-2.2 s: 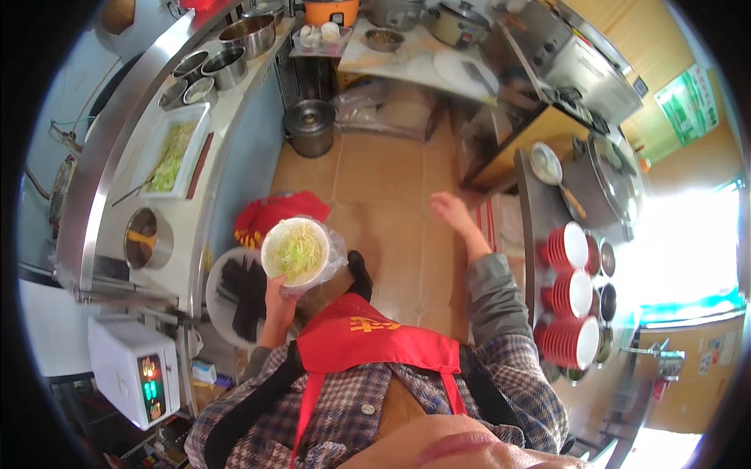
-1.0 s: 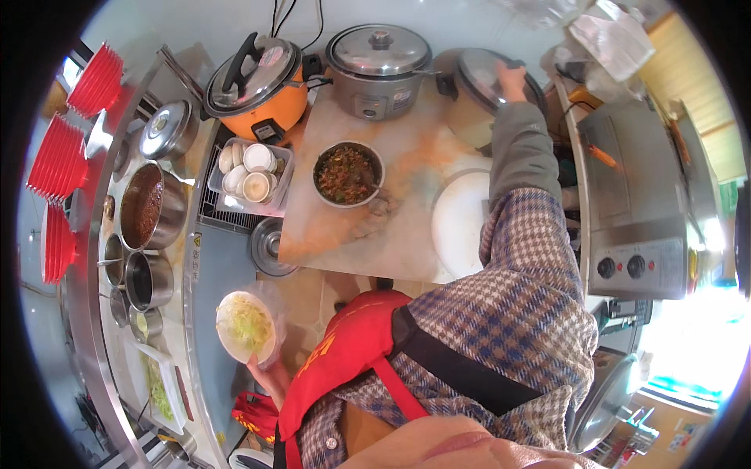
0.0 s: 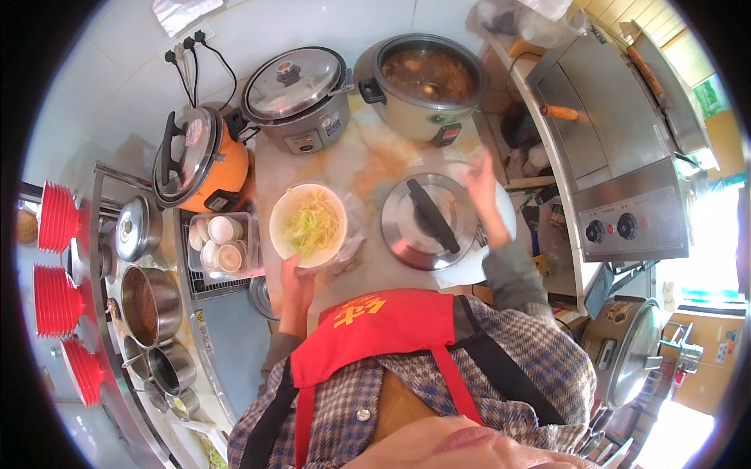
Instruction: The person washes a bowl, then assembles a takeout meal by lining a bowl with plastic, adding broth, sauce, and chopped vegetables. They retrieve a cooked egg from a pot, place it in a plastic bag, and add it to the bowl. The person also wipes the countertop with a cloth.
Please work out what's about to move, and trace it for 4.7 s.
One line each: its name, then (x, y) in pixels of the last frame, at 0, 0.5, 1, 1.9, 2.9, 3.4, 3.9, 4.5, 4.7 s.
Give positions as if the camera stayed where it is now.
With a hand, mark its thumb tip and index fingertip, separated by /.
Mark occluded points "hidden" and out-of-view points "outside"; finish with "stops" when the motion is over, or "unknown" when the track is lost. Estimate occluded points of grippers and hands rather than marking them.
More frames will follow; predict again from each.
plastic-lined white bowl of shredded vegetables: (310, 226) (337, 224) (350, 205) (363, 160) (399, 96) (390, 95) (383, 92) (393, 91) (392, 92)
steel soup ladle: hidden (439, 74) (442, 78) (426, 71) (429, 76) (446, 50) (410, 73) (431, 80) (435, 79)
pale peeled egg: hidden (425, 81) (421, 76) (414, 67) (404, 67) (384, 85) (377, 85) (388, 78) (390, 79)
left hand: (294, 259)/(298, 240) (321, 257)/(318, 241) (331, 239)/(331, 223) (346, 194)/(339, 175) (386, 111)/(378, 112) (379, 119)/(371, 110) (371, 113)/(364, 112) (380, 104)/(370, 106) (378, 108)/(369, 108)
right hand: (455, 173)/(473, 151) (458, 78)/(455, 70) (459, 74)/(454, 75) (442, 73)/(439, 71) (470, 107)/(461, 97) (468, 73)/(465, 66) (449, 107)/(442, 98) (464, 88)/(457, 85) (473, 81)/(466, 80)

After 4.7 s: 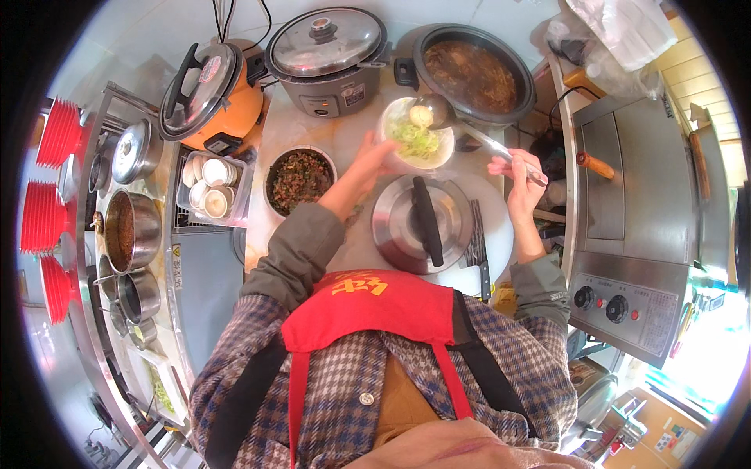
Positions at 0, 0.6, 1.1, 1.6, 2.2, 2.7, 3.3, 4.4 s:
plastic-lined white bowl of shredded vegetables: (418, 134) (375, 150) (371, 164) stops
steel soup ladle: (475, 135) (512, 106) (477, 86) (504, 92) (512, 104) (517, 100) (492, 96) (517, 105)
pale peeled egg: (420, 116) (485, 87) (476, 85) (468, 84) (472, 91) (476, 89) hidden hidden
left hand: (396, 143)/(388, 133) (369, 170)/(366, 162) (361, 183)/(362, 183) (345, 213)/(347, 206) (455, 103)/(456, 97) (465, 93)/(464, 90) (371, 155)/(366, 141) (196, 85)/(181, 73)
right hand: (518, 157)/(510, 149) (534, 121)/(529, 118) (484, 89)/(484, 87) (531, 90)/(521, 91) (545, 107)/(536, 107) (545, 103)/(534, 104) (497, 96)/(497, 95) (535, 115)/(550, 123)

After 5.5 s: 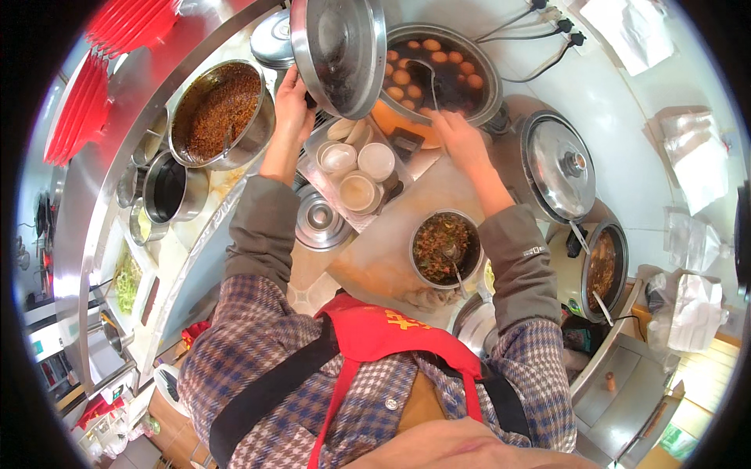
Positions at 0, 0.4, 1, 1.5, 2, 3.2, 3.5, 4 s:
steel lid of the orange cooker: (338, 49) (346, 52) (362, 52) (373, 60) (436, 73) (437, 80) stops
long-handled metal scoop: (431, 84) (412, 93) (448, 82) (451, 142) hidden hidden hidden hidden
brown tea egg: hidden (402, 81) (418, 65) (433, 89) (438, 237) (435, 316) (439, 301) hidden
small clear plastic bag: hidden hidden hidden hidden hidden hidden (546, 252) (423, 311)
left hand: (307, 74)/(311, 60) (310, 70)/(310, 56) (333, 79)/(336, 67) (345, 92)/(355, 78) (428, 67)/(433, 44) (594, 157)/(598, 152) (527, 244)/(524, 246) (388, 300)/(409, 300)
right hand: (440, 128)/(435, 113) (422, 127)/(415, 114) (466, 125)/(464, 115) (450, 103)/(453, 77) (433, 249)/(443, 223) (425, 320)/(445, 312) (428, 310)/(445, 296) (468, 307)/(453, 303)

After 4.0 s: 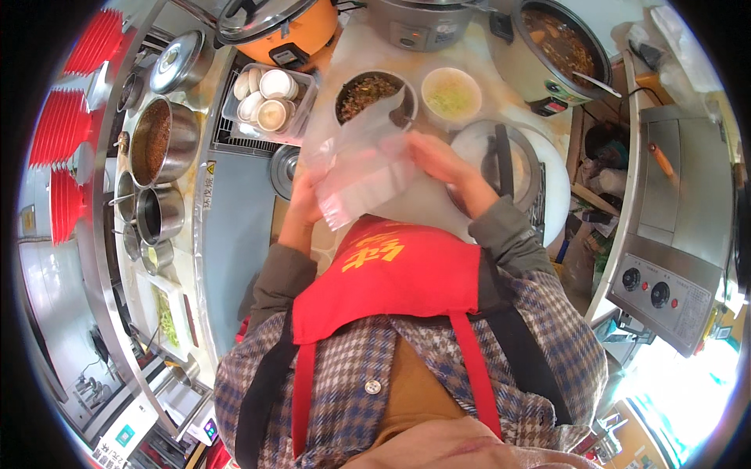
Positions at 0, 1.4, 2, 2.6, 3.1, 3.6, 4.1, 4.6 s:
brown tea egg: hidden (385, 172) (350, 173) hidden hidden (327, 195) (306, 179) (295, 171)
small clear plastic bag: (361, 162) (340, 191) (338, 184) (297, 207) (281, 236) (303, 224) (269, 207) (250, 208)
left hand: (320, 169)/(341, 160) (338, 181)/(336, 185) (321, 181)/(310, 173) (364, 211)/(359, 169) (309, 185)/(315, 182) (312, 179)/(315, 171) (294, 158)/(294, 152) (279, 175)/(281, 172)
right hand: (406, 132)/(393, 141) (382, 187)/(381, 166) (373, 168)/(379, 156) (317, 185)/(312, 180) (310, 173)/(287, 178) (313, 183)/(311, 193) (295, 151)/(287, 155) (288, 179)/(287, 172)

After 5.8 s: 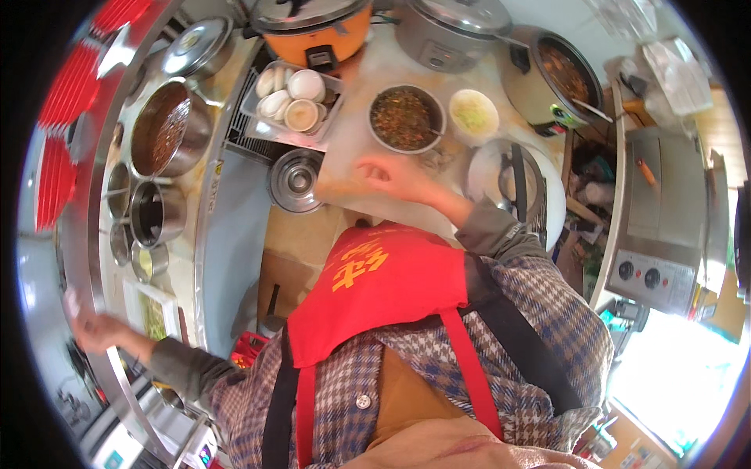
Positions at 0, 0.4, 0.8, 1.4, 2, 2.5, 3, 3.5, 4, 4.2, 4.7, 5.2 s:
plastic-lined white bowl of shredded vegetables: (473, 116) (473, 116) (463, 116) (468, 116) (443, 132) (423, 356) (396, 457) outside outside outside (198, 468) (134, 418)
steel lid of the beige cooker: (507, 181) (507, 181) (507, 181) (529, 173) (572, 62) hidden hidden hidden hidden hidden hidden hidden
small clear plastic bag: (77, 314) (70, 305) (84, 278) (84, 278) hidden hidden hidden hidden hidden hidden hidden hidden
left hand: (84, 322)/(82, 302) (69, 300)/(67, 316) (314, 202)/(316, 189) (464, 135)/(460, 128) (440, 176)/(410, 145) (436, 362)/(407, 359) (410, 450)/(396, 448) outside outside outside outside/(207, 463) (140, 420)/(136, 410)
right hand: (369, 180)/(360, 167) (486, 137)/(487, 136) (484, 123)/(485, 122) (508, 190)/(520, 166) (579, 63)/(580, 53) (496, 45)/(497, 29) (325, 335)/(307, 333) outside outside (237, 463)/(234, 461) (186, 438)/(183, 434) (179, 391)/(180, 387)

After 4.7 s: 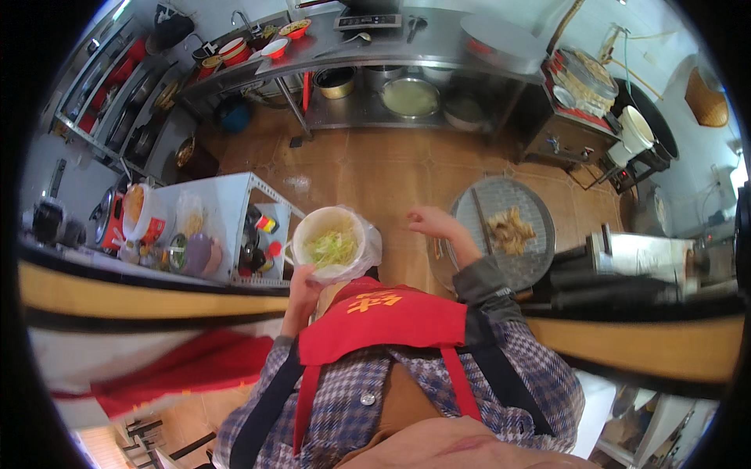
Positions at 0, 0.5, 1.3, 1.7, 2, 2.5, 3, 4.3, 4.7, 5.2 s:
plastic-lined white bowl of shredded vegetables: (331, 244) (459, 96) (590, 127) (648, 189) (662, 221) (676, 234) stops
long steel knife: hidden (608, 296) (608, 296) (614, 303) (618, 309) (648, 281) (657, 279) (644, 258) (644, 254) (654, 267)
thin white noodle sheet: hidden (646, 283) (646, 283) (646, 283) (646, 283) (646, 283) (646, 283) (646, 283) (655, 265) (667, 279)
left hand: (310, 267)/(318, 253) (430, 104)/(437, 102) (573, 117)/(576, 125) (638, 178)/(637, 187) (656, 216)/(652, 219) (667, 247)/(671, 248) (659, 249)/(658, 250) (645, 230)/(645, 231) (644, 231)/(644, 231) (662, 246)/(664, 250)
right hand: (410, 227)/(408, 216) (497, 239)/(495, 239) (581, 223)/(582, 226) (596, 266)/(592, 280) (596, 266)/(599, 288) (632, 277)/(638, 285) (650, 314)/(649, 313) (628, 295)/(629, 293) (627, 292)/(628, 289) (633, 298)/(633, 299)

